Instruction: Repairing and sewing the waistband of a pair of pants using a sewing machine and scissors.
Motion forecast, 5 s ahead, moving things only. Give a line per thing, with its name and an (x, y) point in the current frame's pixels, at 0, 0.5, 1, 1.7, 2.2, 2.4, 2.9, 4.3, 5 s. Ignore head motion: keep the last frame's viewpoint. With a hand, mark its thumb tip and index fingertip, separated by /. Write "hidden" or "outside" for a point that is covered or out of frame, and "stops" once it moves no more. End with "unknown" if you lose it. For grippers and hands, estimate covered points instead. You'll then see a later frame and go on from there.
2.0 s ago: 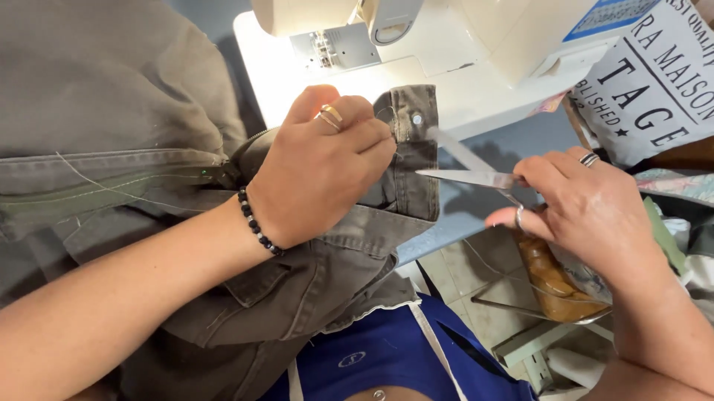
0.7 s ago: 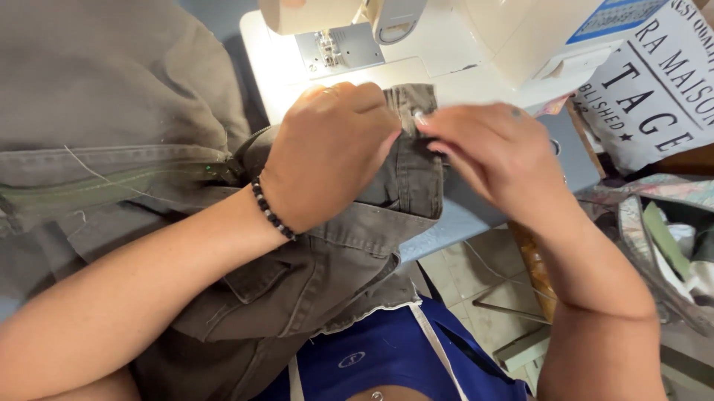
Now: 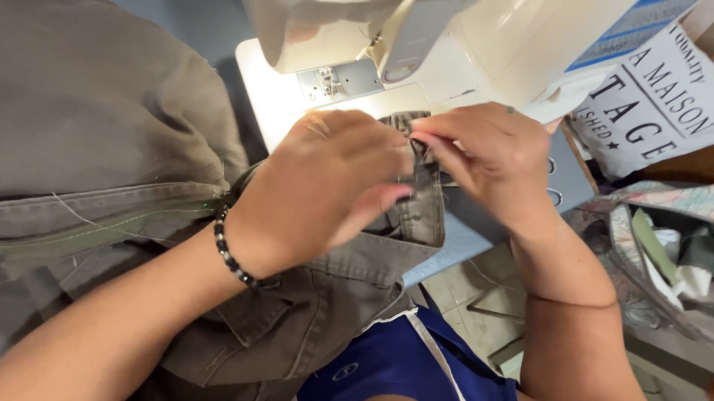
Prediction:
olive-gray cargo pants: (201, 209) (197, 206) (194, 211) (201, 210) (181, 201) (168, 197) (163, 196) (155, 197) (213, 243)
silver metal scissors: (519, 183) (519, 183) (519, 183) (519, 183) (519, 183) (519, 183) (505, 178) (432, 150) (519, 169)
left hand: (408, 195)/(407, 170) (383, 226)/(410, 158) (374, 224)/(413, 170) (359, 141)/(365, 155) (376, 187)/(351, 158) (334, 161)/(316, 159) (310, 125)/(319, 144) (317, 109)/(347, 108) (280, 95)/(298, 96)
right hand: (417, 132)/(420, 130) (456, 135)/(470, 136) (538, 87)/(518, 97) (408, 158)/(398, 152) (406, 153)/(404, 158) (406, 163)/(403, 163) (550, 195)/(524, 169) (449, 206)/(495, 148) (516, 211)/(548, 188)

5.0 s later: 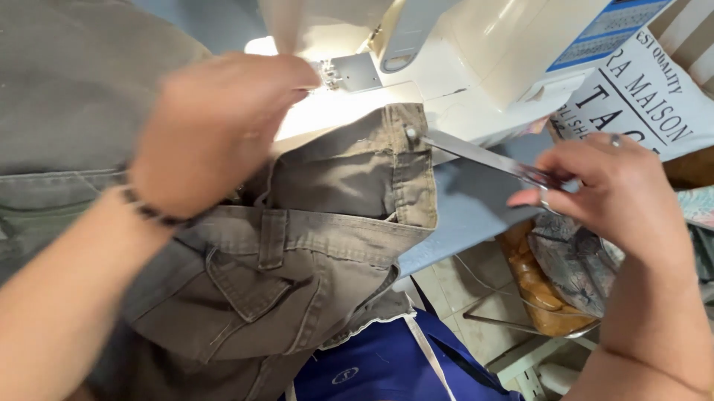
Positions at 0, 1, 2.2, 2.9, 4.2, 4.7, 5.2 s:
olive-gray cargo pants: (229, 228) (214, 189) (219, 199) (217, 198) (187, 176) (172, 182) (179, 188)
left hand: (296, 91)/(313, 92) (340, 141)/(351, 166) (386, 191)/(363, 127) (379, 185)/(352, 134) (380, 171)/(355, 187) (368, 134)/(320, 161) (368, 137)/(310, 158)
right hand: (513, 209)/(543, 187) (402, 142)/(395, 138) (402, 182)/(408, 185) (390, 149)/(403, 156) (419, 159)/(435, 138) (374, 167)/(388, 166) (381, 162)/(386, 171)

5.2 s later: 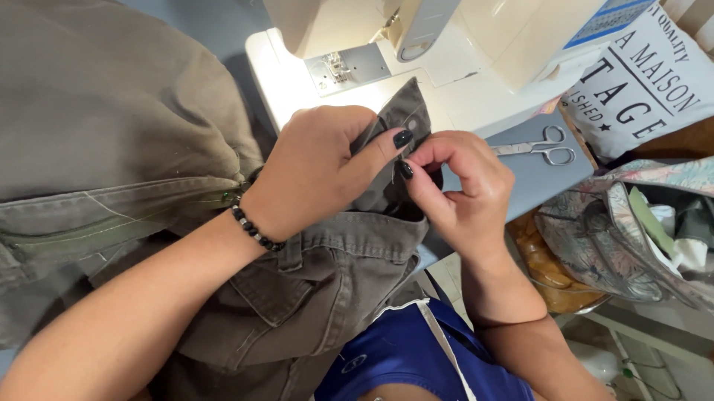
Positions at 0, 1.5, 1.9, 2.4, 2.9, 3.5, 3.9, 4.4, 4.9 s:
olive-gray cargo pants: (210, 200) (209, 206) (208, 208) (216, 214) stops
right hand: (412, 160)/(417, 168) (409, 179)/(427, 164) (434, 204)/(442, 204) (418, 176)/(430, 180) (402, 172)/(423, 167) (410, 163)/(421, 168) (406, 168)/(422, 162) (429, 165)/(426, 155) (425, 159)/(417, 155)

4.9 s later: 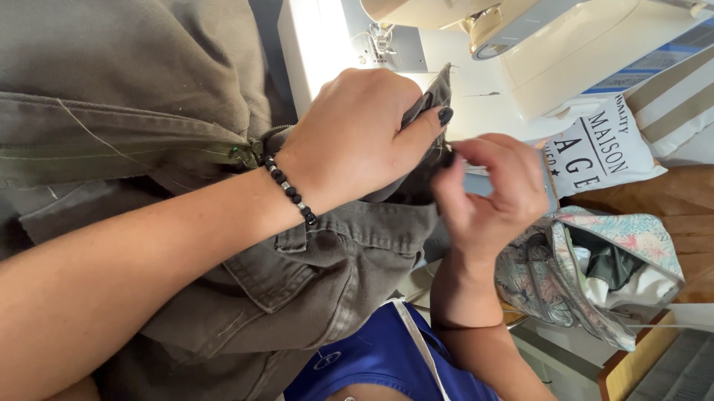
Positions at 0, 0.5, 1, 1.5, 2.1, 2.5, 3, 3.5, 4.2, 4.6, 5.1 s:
olive-gray cargo pants: (229, 165) (225, 166) (226, 165) (225, 159) (231, 159) (244, 150) (249, 151) (257, 178) (248, 172) (243, 169) (234, 178)
left hand: (435, 115)/(378, 136) (436, 116)/(380, 137) (442, 116)/(380, 136) (441, 114)/(376, 127) (448, 115)/(385, 128) (457, 117)/(397, 137) (461, 92)/(436, 83) (429, 162)/(424, 131) (429, 170)/(416, 130) (428, 173)/(418, 123) (421, 164)/(402, 134)
right hand: (461, 156)/(456, 150) (441, 154)/(495, 145) (453, 166)/(513, 147) (445, 168)/(513, 148) (494, 152)/(542, 169) (487, 151)/(525, 161) (488, 140)/(483, 139) (491, 129)/(488, 132) (535, 132)/(534, 110) (589, 96)/(573, 95) (462, 134)/(458, 139)

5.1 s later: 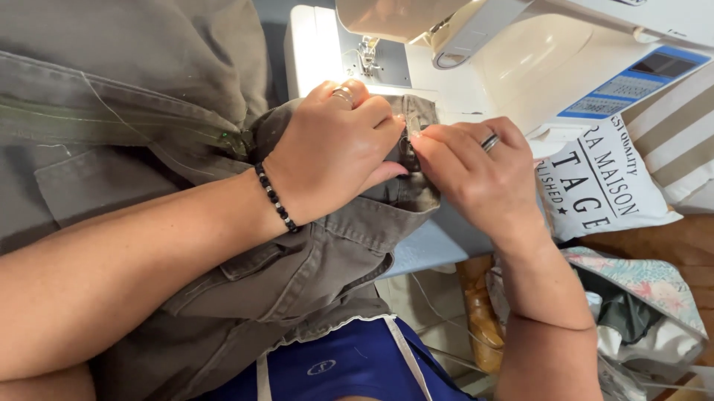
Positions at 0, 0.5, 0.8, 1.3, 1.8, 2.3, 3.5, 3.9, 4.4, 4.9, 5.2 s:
olive-gray cargo pants: (218, 165) (222, 164) (216, 164) (220, 168) (223, 167) (224, 168) (274, 147) (296, 140) (304, 149) (317, 124) (318, 141)
left hand: (396, 172)/(374, 140) (402, 170)/(381, 135) (397, 173)/(390, 129) (401, 166)/(387, 143) (392, 177)/(388, 144) (406, 156)/(414, 146) (416, 135)/(411, 144) (406, 105)/(431, 136) (416, 126)/(397, 163) (424, 129)/(411, 146) (434, 139)/(441, 125)
right hand: (423, 139)/(421, 145) (526, 165)/(517, 163) (421, 145)/(424, 146) (420, 158)/(429, 135) (427, 159)/(432, 168) (476, 179)/(456, 201) (449, 152)/(445, 153) (451, 139)/(455, 154) (448, 147)/(450, 153) (454, 144)/(457, 156) (450, 143)/(452, 153)

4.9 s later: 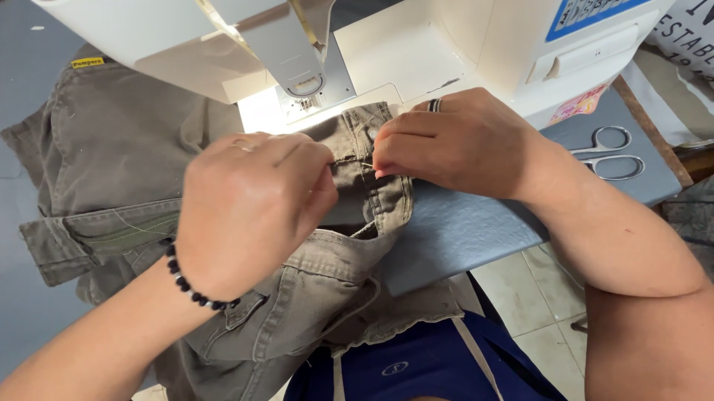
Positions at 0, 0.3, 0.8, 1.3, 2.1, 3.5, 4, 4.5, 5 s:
olive-gray cargo pants: (173, 217) (199, 221) (192, 215) (196, 212) (198, 214) (183, 218) (194, 216) (194, 219) (183, 220)
silver metal scissors: (578, 156) (578, 156) (578, 156) (578, 156) (578, 156) (560, 176) (588, 191) (514, 207) (459, 193)
left hand: (319, 158)/(310, 182) (349, 158)/(347, 142) (311, 150)/(315, 179) (343, 154)/(354, 166) (338, 152)/(347, 155) (341, 151)/(345, 161) (344, 138)/(342, 157) (340, 140)/(339, 157) (335, 150)/(342, 156)
right hand: (376, 153)/(390, 162) (373, 153)/(385, 160) (371, 159)/(384, 159) (358, 169)/(369, 172) (360, 142)/(363, 138) (626, 202)/(586, 169) (649, 238)/(643, 202) (536, 278)/(554, 219) (483, 243)/(512, 205)

